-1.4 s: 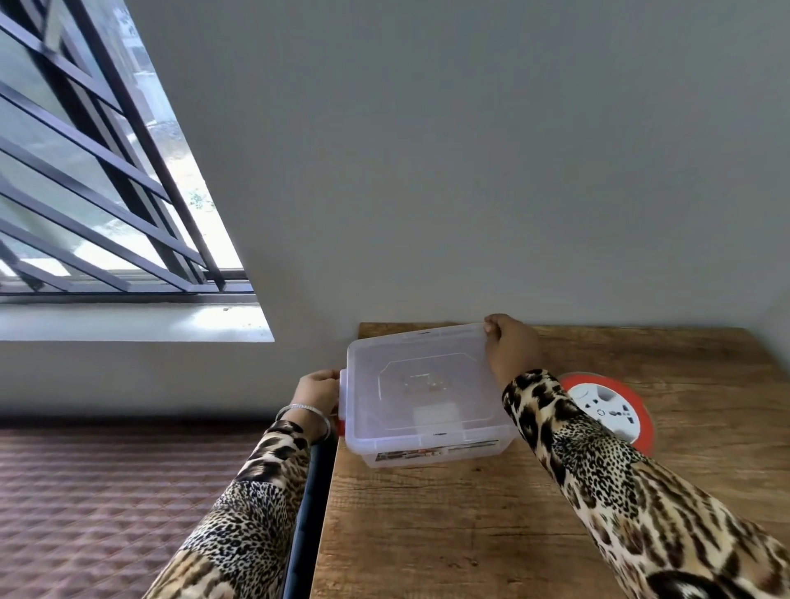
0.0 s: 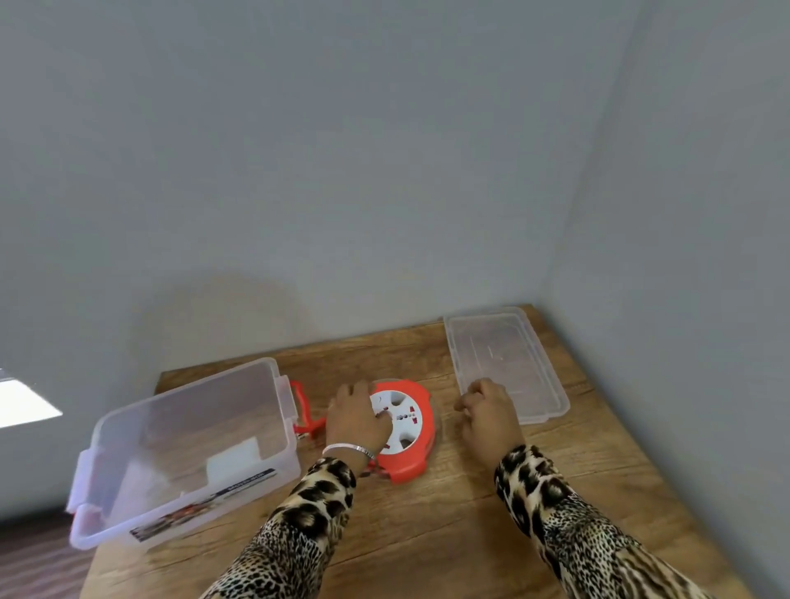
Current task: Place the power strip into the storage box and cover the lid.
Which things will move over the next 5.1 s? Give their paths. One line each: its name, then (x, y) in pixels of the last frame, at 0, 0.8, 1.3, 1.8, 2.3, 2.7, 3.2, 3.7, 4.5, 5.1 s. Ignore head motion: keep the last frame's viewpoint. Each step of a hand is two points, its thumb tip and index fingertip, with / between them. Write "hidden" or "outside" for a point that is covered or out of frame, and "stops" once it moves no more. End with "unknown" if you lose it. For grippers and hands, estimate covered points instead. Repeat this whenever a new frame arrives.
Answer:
clear plastic lid: (504, 363) (504, 363) (504, 363) (504, 363) (504, 363) (504, 363) (504, 363) (373, 280) (230, 427) (231, 431)
red and white round power strip reel: (389, 425) (392, 368) (149, 393) (209, 445) (224, 445) stops
left hand: (382, 409)/(370, 385) (303, 373)/(302, 359) (92, 454)/(97, 440) (101, 454)/(118, 434) (110, 451)/(129, 429) (308, 387)/(311, 356) (411, 426)/(415, 398) (269, 300)/(238, 295) (114, 433)/(86, 490) (130, 439)/(111, 463)
right hand: (461, 411)/(454, 403) (390, 348)/(413, 320) (169, 374)/(175, 319) (214, 420)/(232, 390) (235, 411)/(252, 390) (409, 377)/(432, 355) (494, 417)/(484, 405) (385, 242)/(389, 231) (296, 366)/(290, 377) (296, 375)/(300, 370)

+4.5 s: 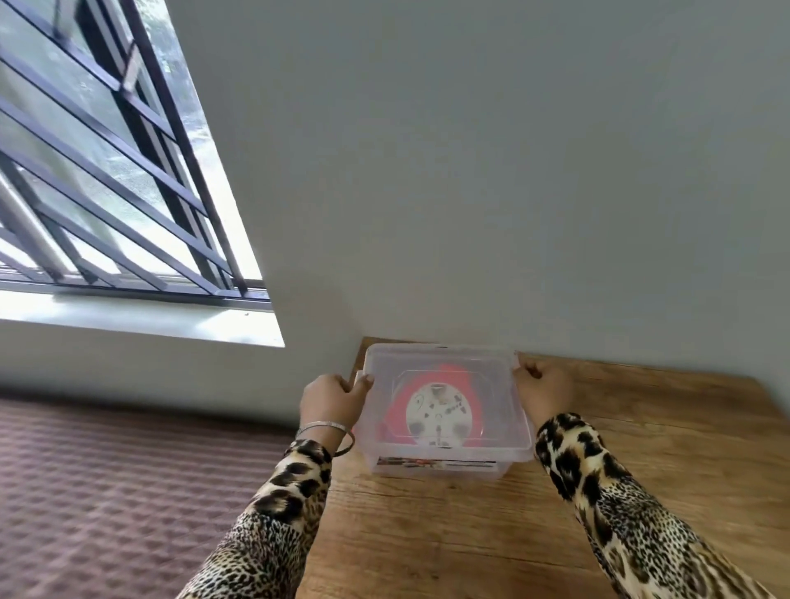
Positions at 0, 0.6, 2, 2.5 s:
clear plastic lid: (443, 399) (437, 403) (440, 337) (450, 334)
red and white round power strip reel: (438, 413) (438, 413) (441, 346) (441, 344)
clear storage box with red latches: (442, 422) (442, 422) (439, 354) (447, 355)
left hand: (367, 372)/(349, 409) (365, 381)/(350, 395) (378, 319)/(372, 312) (414, 296)/(403, 267)
right hand: (517, 364)/(507, 372) (508, 373)/(505, 370) (503, 332)/(513, 323) (517, 313)/(523, 291)

